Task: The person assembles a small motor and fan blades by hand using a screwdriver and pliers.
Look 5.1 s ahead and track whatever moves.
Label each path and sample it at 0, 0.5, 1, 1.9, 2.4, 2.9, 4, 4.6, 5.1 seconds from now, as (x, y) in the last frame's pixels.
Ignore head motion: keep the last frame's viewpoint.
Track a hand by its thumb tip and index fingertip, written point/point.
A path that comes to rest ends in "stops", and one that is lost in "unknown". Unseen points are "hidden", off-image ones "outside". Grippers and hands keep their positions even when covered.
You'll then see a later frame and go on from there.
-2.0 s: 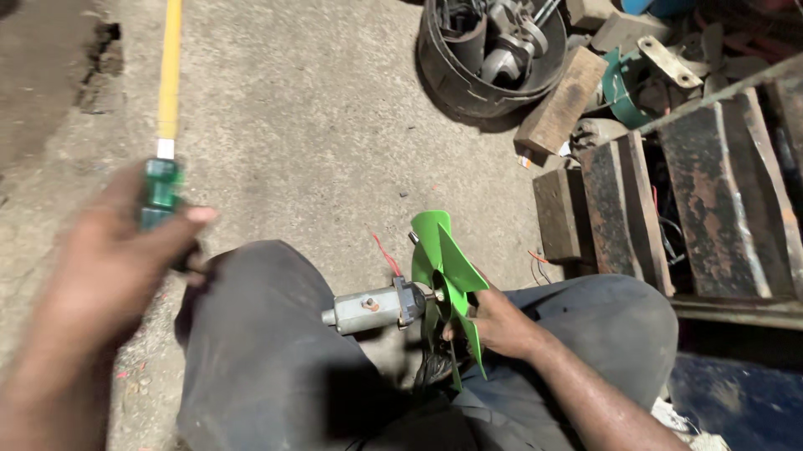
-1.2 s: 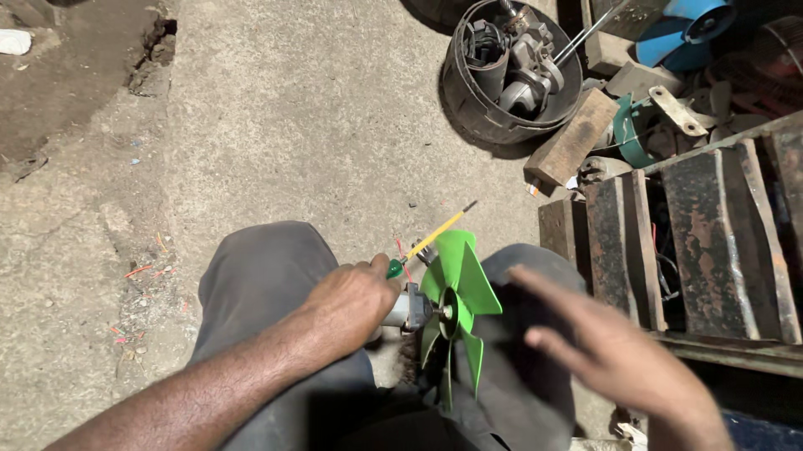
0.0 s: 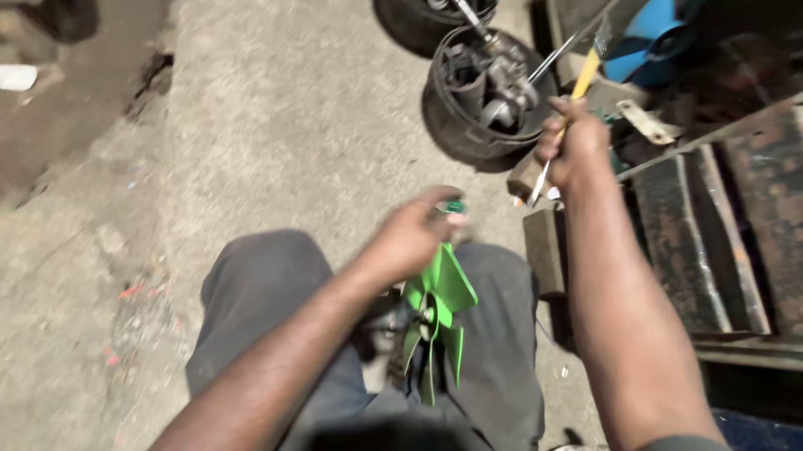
green-handled screwdriver with yellow shaft: (581, 85) (453, 196) (476, 218) (750, 213) (747, 246) (745, 277) hidden hidden hidden
green plastic fan blade: (438, 313) (438, 313) (438, 313) (455, 321) (451, 322) (457, 318) (444, 294) (448, 323) (446, 324)
left hand: (456, 222)/(456, 200) (391, 196)/(411, 176) (448, 194)/(440, 192) (707, 259)/(738, 253) (696, 279)/(745, 277) (711, 302)/(751, 297) (730, 295)/(784, 285) (767, 311)/outside (759, 331)/(789, 356)
right hand: (578, 103)/(559, 105) (528, 223)/(518, 200) (525, 240)/(510, 223) (503, 332)/(486, 306) (504, 332)/(485, 303) (517, 315)/(494, 280) (456, 300)/(445, 287) (506, 304)/(477, 291) (512, 309)/(484, 291)

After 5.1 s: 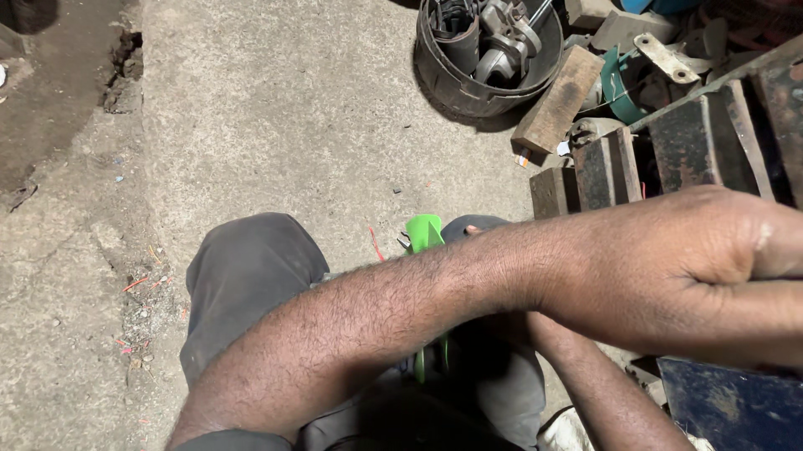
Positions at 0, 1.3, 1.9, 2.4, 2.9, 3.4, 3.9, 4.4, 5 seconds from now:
green-handled screwdriver with yellow shaft: hidden hidden hidden hidden (307, 107) (339, 205) (341, 158) stops
green plastic fan blade: (429, 292) (421, 295) (418, 272) (416, 267) (418, 286) (418, 286) (404, 288) (375, 251) (304, 172)
small grey motor with red wires: (351, 286) (351, 286) (351, 286) (351, 286) (351, 286) (351, 286) (335, 293) (316, 287) (299, 255)
red-handled pliers: (406, 242) (406, 242) (406, 242) (406, 242) (406, 242) hidden hidden hidden (762, 265)
left hand: (766, 299)/(801, 324) (795, 442)/outside outside outside (216, 19)/(230, 22) (299, 174)/(291, 172) (363, 312)/(353, 296) (338, 309)/(336, 273) (299, 206)/(316, 216)
right hand: (498, 272)/(472, 254) (464, 295)/(452, 275) (448, 294)/(436, 279) (442, 290)/(431, 273) (510, 226)/(516, 215) (458, 254)/(465, 244) (450, 255)/(456, 241) (448, 253)/(453, 236) (673, 308)/(682, 291)

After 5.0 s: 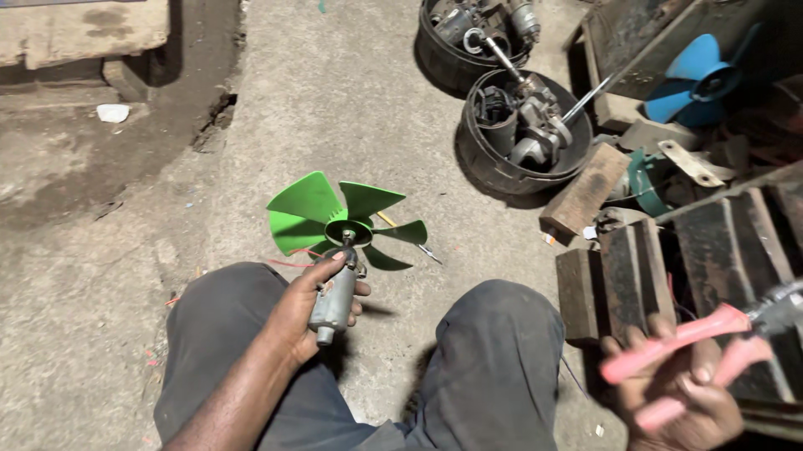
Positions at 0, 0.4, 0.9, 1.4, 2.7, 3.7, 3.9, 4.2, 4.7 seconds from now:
small grey motor with red wires: (334, 298) (334, 297) (334, 305) (342, 306) (352, 305) (360, 302) (360, 306) stops
red-handled pliers: (721, 341) (442, 325) (390, 289) (400, 279) (407, 275) (403, 296) stops
left hand: (338, 256)/(350, 268) (342, 271)/(317, 238) (351, 283)/(317, 234) (358, 284)/(332, 238) (367, 286)/(335, 236) (379, 293)/(333, 241) (380, 296)/(337, 243) (382, 295)/(351, 252) (379, 298)/(338, 245)
right hand: (684, 400)/(692, 383) (449, 391)/(435, 350) (417, 348)/(407, 299) (429, 335)/(415, 283) (437, 320)/(449, 264) (429, 353)/(440, 298) (428, 350)/(444, 296) (436, 348)/(454, 289) (426, 344)/(455, 290)

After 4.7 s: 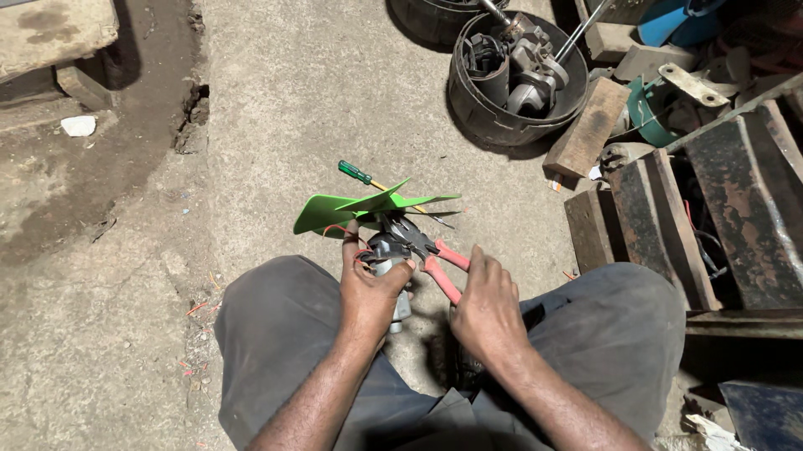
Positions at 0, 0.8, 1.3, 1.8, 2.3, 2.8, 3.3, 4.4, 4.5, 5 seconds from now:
green plastic fan blade: (375, 210) (387, 219) (364, 203) (368, 203) (367, 198) (370, 202) (364, 204) (397, 219) (425, 238) (460, 273)
small grey motor with red wires: (393, 282) (394, 295) (376, 261) (377, 257) (378, 257) (375, 254) (370, 256) (393, 295) (400, 311) (406, 328)
red-handled pliers: (433, 256) (442, 262) (417, 259) (414, 264) (423, 255) (429, 257) (422, 259) (439, 288) (439, 288) hidden
left hand: (408, 267)/(356, 222) (413, 275)/(367, 225) (392, 259)/(335, 222) (397, 255)/(353, 225) (397, 254)/(341, 209) (392, 260)/(350, 222) (388, 258)/(346, 220) (411, 274)/(395, 241) (421, 296)/(416, 260) (435, 327)/(443, 292)
right hand: (460, 305)/(481, 247) (464, 294)/(464, 253) (447, 310)/(444, 289) (439, 329)/(440, 312) (451, 302)/(445, 282) (459, 300)/(444, 267) (457, 302)/(448, 282) (452, 274)/(447, 249) (482, 248)/(462, 220) (509, 283)/(452, 261)

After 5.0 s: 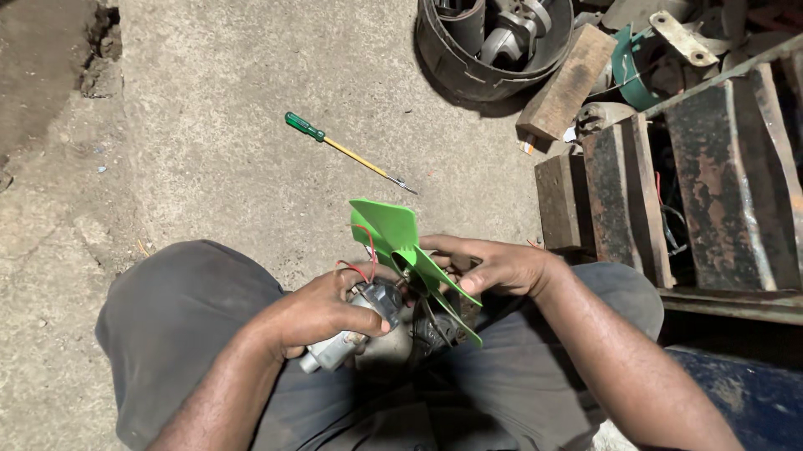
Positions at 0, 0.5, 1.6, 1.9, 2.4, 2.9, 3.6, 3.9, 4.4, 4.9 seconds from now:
green plastic fan blade: (415, 266) (414, 279) (409, 281) (398, 299) (395, 302) (394, 301) (395, 301) (398, 300) (401, 300) (413, 291)
small grey motor with red wires: (351, 328) (354, 331) (345, 332) (344, 326) (352, 321) (308, 340) (301, 341) (303, 339) stops
left hand: (382, 330)/(397, 285) (385, 339)/(405, 298) (376, 337)/(382, 282) (356, 354)/(332, 295) (365, 322)/(340, 282) (376, 311)/(379, 295) (371, 306)/(373, 303) (368, 305)/(370, 301) (386, 307)/(381, 293) (377, 320)/(377, 273)
right hand: (467, 286)/(410, 247) (489, 335)/(396, 250) (411, 308)/(395, 251) (396, 319)/(386, 265) (396, 318)/(387, 271) (395, 324)/(387, 261) (391, 321)/(380, 267) (394, 322)/(378, 266) (394, 319)/(381, 272) (405, 307)/(394, 254)

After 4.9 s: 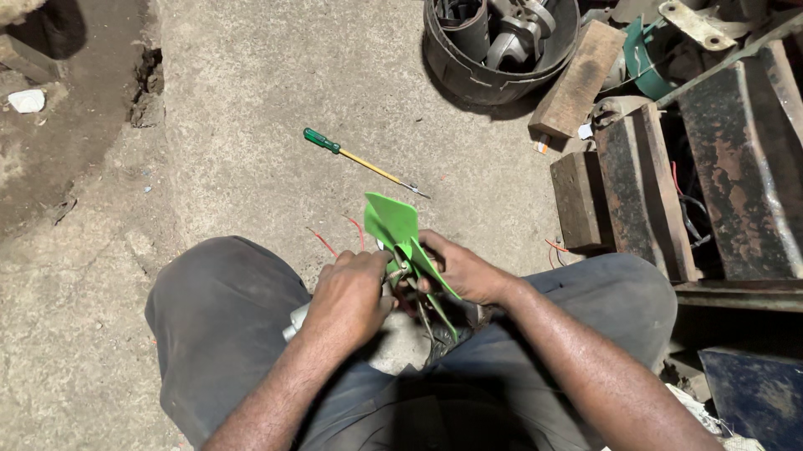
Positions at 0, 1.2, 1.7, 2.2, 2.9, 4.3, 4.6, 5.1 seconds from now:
green-handled screwdriver with yellow shaft: (363, 162) (363, 162) (363, 162) (363, 162) (363, 162) (346, 211) (339, 211) (348, 222)
green plastic fan blade: (412, 261) (447, 182) (455, 162) stops
small grey motor with red wires: (321, 312) (345, 229) (352, 233) (360, 246) (392, 230) (449, 185) (440, 194) (429, 214)
left hand: (386, 299)/(386, 257) (369, 251)/(348, 201) (353, 221)/(338, 185) (336, 208)/(339, 198) (366, 228)/(360, 235) (352, 210)/(351, 206) (350, 217)/(347, 213) (356, 228)/(356, 229)
right hand: (412, 287)/(403, 242) (477, 181)/(464, 187) (463, 156)/(456, 140) (374, 259)/(366, 217) (413, 234)/(383, 213) (436, 198)/(438, 183) (456, 184)/(434, 180) (439, 199)/(422, 203)

